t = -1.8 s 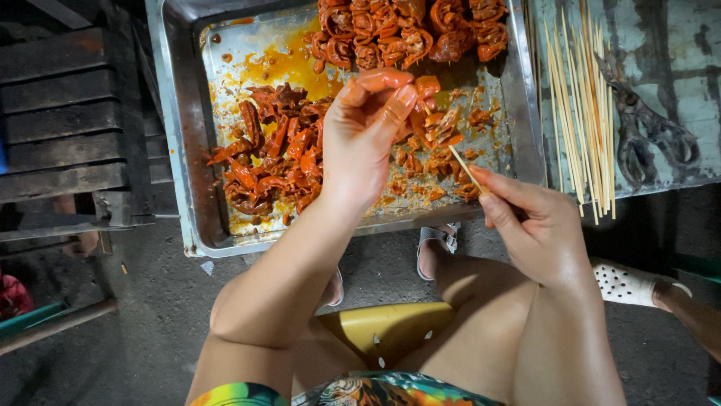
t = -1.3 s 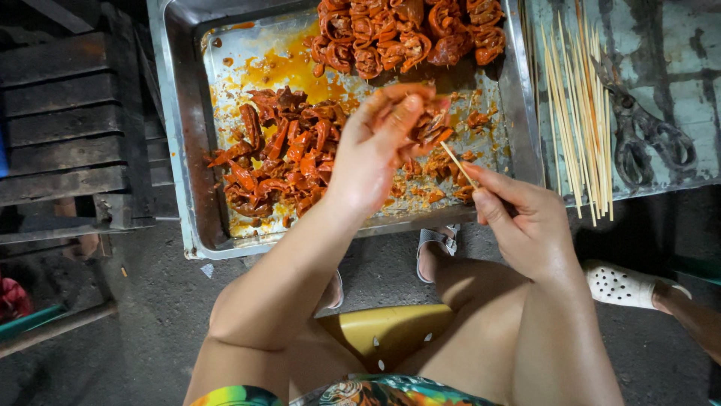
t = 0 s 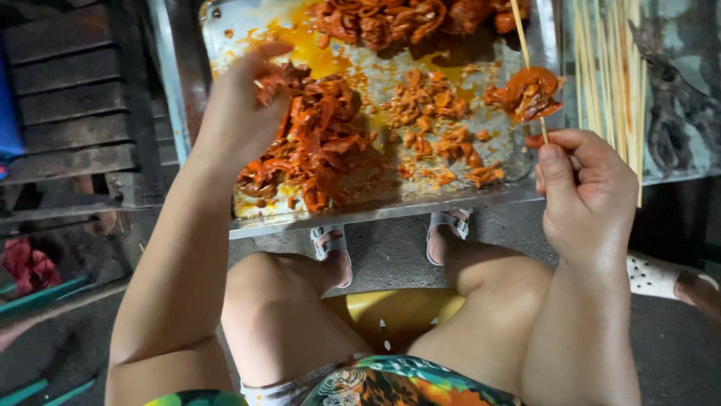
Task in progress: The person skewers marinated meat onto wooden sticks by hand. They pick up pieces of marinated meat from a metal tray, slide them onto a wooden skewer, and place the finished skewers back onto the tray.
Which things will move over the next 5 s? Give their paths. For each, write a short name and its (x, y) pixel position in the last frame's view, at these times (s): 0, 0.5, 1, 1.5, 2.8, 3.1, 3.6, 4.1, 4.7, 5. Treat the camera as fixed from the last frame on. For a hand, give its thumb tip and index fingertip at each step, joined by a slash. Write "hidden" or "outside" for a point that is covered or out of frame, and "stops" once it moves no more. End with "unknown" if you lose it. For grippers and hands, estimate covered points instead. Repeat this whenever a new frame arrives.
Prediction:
wooden skewer: (533, 85) (509, 72) (498, 72) (494, 76) (469, 93) (472, 90) (464, 92) (453, 102) stops
round coil of marinated meat: (531, 95) (517, 103) (509, 105) (505, 107) (482, 119) (482, 119) (478, 120) (470, 127) stops
left hand: (278, 97)/(284, 50) (295, 129)/(296, 116) (261, 101)/(265, 91) (282, 147)/(288, 135) (247, 105)/(248, 97) (257, 135)/(265, 117) (254, 141)/(250, 122) (243, 96)/(239, 90) (254, 110)/(251, 94) (267, 133)/(273, 119)
right hand: (543, 147)/(536, 149) (533, 154)/(530, 147) (525, 152)/(521, 148) (521, 154)/(517, 150) (502, 161)/(502, 145) (498, 161)/(495, 143) (497, 164)/(494, 147) (492, 168)/(487, 150) (492, 168)/(489, 145) (489, 166)/(489, 144)

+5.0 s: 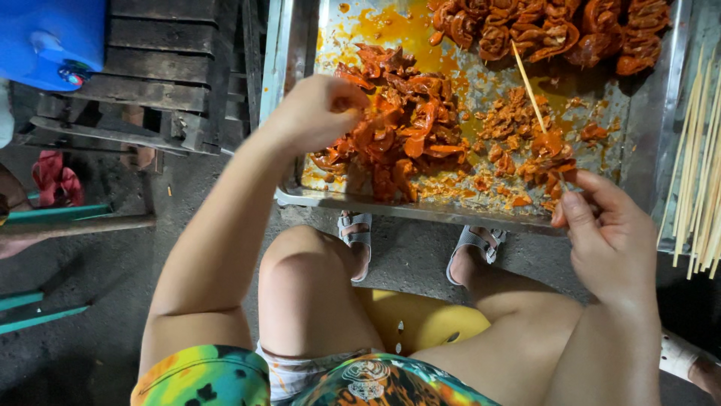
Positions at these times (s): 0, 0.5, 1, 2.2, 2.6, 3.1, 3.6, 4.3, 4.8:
wooden skewer: (543, 129) (549, 125) (545, 130) (544, 127) (545, 129) (535, 130) (499, 148) (509, 145) (507, 144)
round coil of marinated meat: (552, 152) (559, 151) (554, 155) (554, 153) (554, 153) (546, 155) (513, 165) (524, 165) (521, 165)
thin strip of marinated meat: hidden hidden hidden hidden (376, 41) (404, 39) (434, 73) (485, 107) (480, 110)
left hand: (350, 107)/(358, 96) (344, 93)/(335, 83) (361, 116)/(360, 95) (381, 82)/(385, 70) (365, 49)/(367, 33) (403, 53)/(406, 40) (425, 73)/(434, 62) (433, 101)/(446, 56) (399, 135)/(396, 121)
right hand: (567, 197)/(569, 176) (575, 197)/(580, 175) (571, 199)/(569, 178) (572, 199)/(572, 178) (572, 198)/(571, 177) (566, 203)/(569, 176) (538, 209)/(536, 187) (546, 209)/(545, 188) (545, 207)/(543, 187)

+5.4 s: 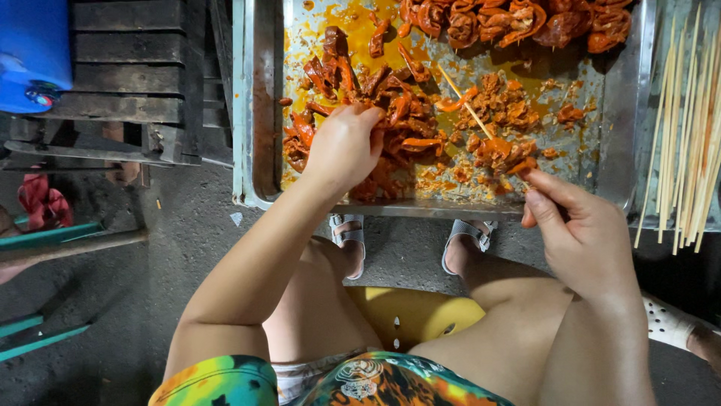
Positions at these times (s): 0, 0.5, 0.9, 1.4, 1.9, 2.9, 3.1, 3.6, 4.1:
wooden skewer: (489, 136) (478, 146) (459, 167) (462, 172) (453, 168) (452, 168) (448, 164) (445, 159) (449, 156)
round coil of marinated meat: (504, 156) (500, 166) (479, 181) (480, 184) (470, 180) (468, 185) (465, 182) (458, 177) (461, 176)
thin strip of marinated meat: (460, 103) (446, 116) (426, 141) (424, 146) hidden hidden hidden hidden hidden
wide strip of marinated meat: hidden (357, 119) (382, 109) (403, 107) (419, 126) (406, 128) (401, 127) (399, 118) (411, 115)
left hand: (378, 133)/(375, 120) (356, 100)/(362, 91) (366, 102)/(371, 88) (388, 116)/(394, 107) (399, 135)/(411, 99) (383, 132)/(402, 109) (375, 126)/(397, 91) (383, 127)/(385, 70) (386, 121)/(389, 101)
right hand: (532, 196)/(529, 175) (525, 203)/(520, 181) (513, 215)/(508, 193) (513, 217)/(508, 195) (499, 213)/(494, 191) (502, 216)/(489, 199) (502, 213)/(489, 196) (493, 208)/(479, 193) (493, 207)/(478, 192)

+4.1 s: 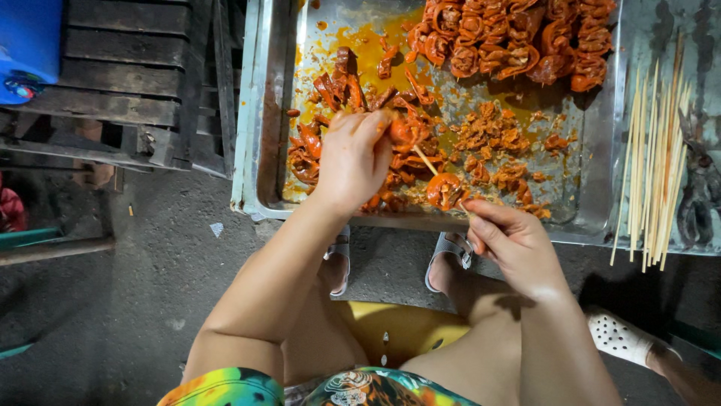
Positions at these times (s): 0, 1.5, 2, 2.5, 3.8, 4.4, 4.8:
wooden skewer: (436, 173) (590, 139) (572, 139) (563, 138) (582, 137) (587, 137) (580, 134)
round coil of marinated meat: (447, 192) (591, 171) (577, 169) (568, 166) (584, 166) (588, 164) (581, 163)
wide strip of marinated meat: (406, 133) (587, 81) (564, 85) (552, 82) (577, 88) (585, 91) (577, 87)
clump of small meat scraps: hidden hidden hidden hidden hidden (518, 79) (496, 88)
left hand: (382, 137)/(386, 119) (455, 167)/(458, 155) (459, 170)/(476, 158) (466, 151)/(477, 138) (493, 150)/(491, 148) (510, 89)/(529, 72) (494, 91)/(508, 66)
right hand: (476, 222)/(462, 208) (601, 216)/(599, 202) (590, 216)/(590, 197) (585, 215)/(583, 196) (594, 213)/(596, 194) (597, 208)/(597, 190) (592, 209)/(592, 189)

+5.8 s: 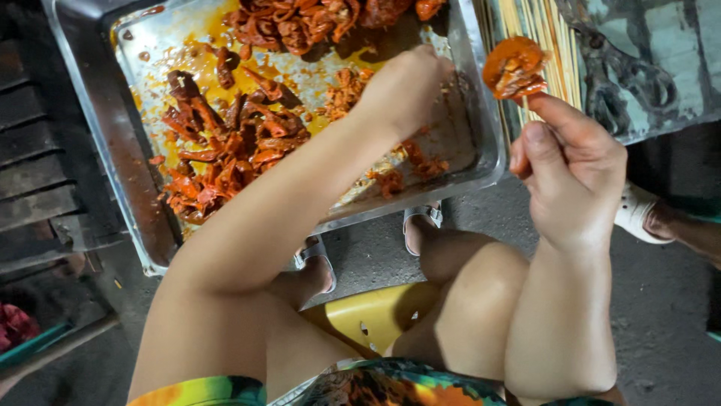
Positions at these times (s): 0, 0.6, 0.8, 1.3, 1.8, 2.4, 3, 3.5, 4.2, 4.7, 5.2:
wooden skewer: (513, 32) (437, 87) (405, 121) (392, 131) (396, 133) (392, 125) (382, 130) (362, 126) (403, 96) (387, 116) (369, 139)
round coil of marinated meat: (516, 69) (459, 119) (434, 148) (420, 151) (422, 153) (419, 149) (408, 153) (399, 150) (433, 126) (417, 141) (405, 157)
wide strip of marinated meat: (428, 16) (400, 38) (367, 92) (331, 112) (337, 111) (338, 99) (321, 106) (351, 141) (406, 101) (389, 120) (375, 144)
clump of small meat scraps: (319, 70) (320, 94) (297, 107) (286, 112) hidden hidden hidden hidden hidden hidden hidden
long strip of marinated meat: hidden hidden hidden hidden hidden hidden hidden hidden (315, 144) (273, 130) (268, 130)
left hand: (424, 82)/(447, 73) (315, 84)/(311, 72) (281, 97)/(275, 93) (277, 103)/(275, 88) (289, 125)/(282, 96) (299, 117)/(311, 82) (268, 107)/(267, 89) (307, 146)/(310, 109) (301, 157)/(303, 144) (262, 156)/(274, 121) (257, 127)/(287, 122)
right hand: (532, 130)/(532, 109) (495, 157)/(487, 138) (472, 173)/(460, 157) (459, 174)/(447, 157) (459, 179)/(447, 161) (457, 179)/(445, 162) (445, 182)/(431, 163) (425, 181)/(418, 161) (462, 161)/(456, 142) (451, 172)/(443, 149) (440, 185)/(431, 164)

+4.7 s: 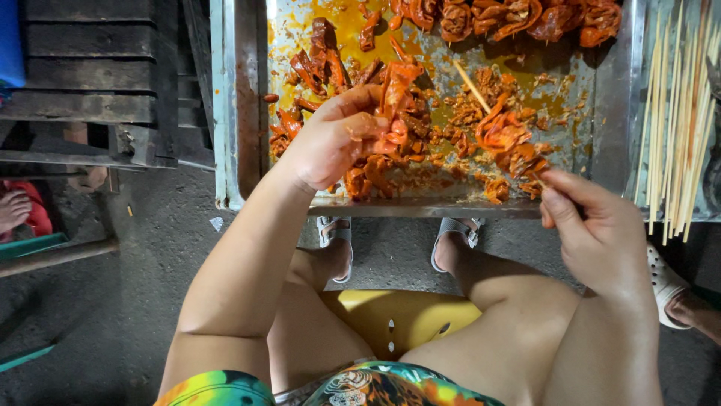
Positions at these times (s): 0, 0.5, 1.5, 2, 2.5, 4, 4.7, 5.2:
wooden skewer: (500, 126) (469, 142) (483, 141) (577, 100) (548, 107) (489, 145) (482, 133) (485, 136)
round coil of marinated meat: (522, 159) (499, 170) (515, 169) (593, 143) (576, 151) (521, 172) (513, 167) (514, 168)
wide strip of marinated meat: (501, 131) (473, 149) (485, 144) (578, 106) (553, 117) (492, 150) (489, 141) (490, 142)
long strip of marinated meat: (397, 101) (388, 99) (446, 106) (545, 47) (511, 60) (449, 110) (450, 98) (456, 105)
left hand: (379, 123)/(397, 93) (383, 93)/(405, 99) (423, 146)/(437, 65) (484, 183)/(492, 182) (450, 104)/(459, 89) (435, 92)/(434, 68) (430, 94)/(437, 78) (444, 102)/(452, 92)
right hand: (549, 197)/(543, 174) (529, 206)/(523, 184) (546, 202)/(545, 181) (612, 187)/(612, 165) (599, 194)/(589, 176) (551, 207)/(543, 186) (544, 203)/(534, 183) (545, 204)/(536, 184)

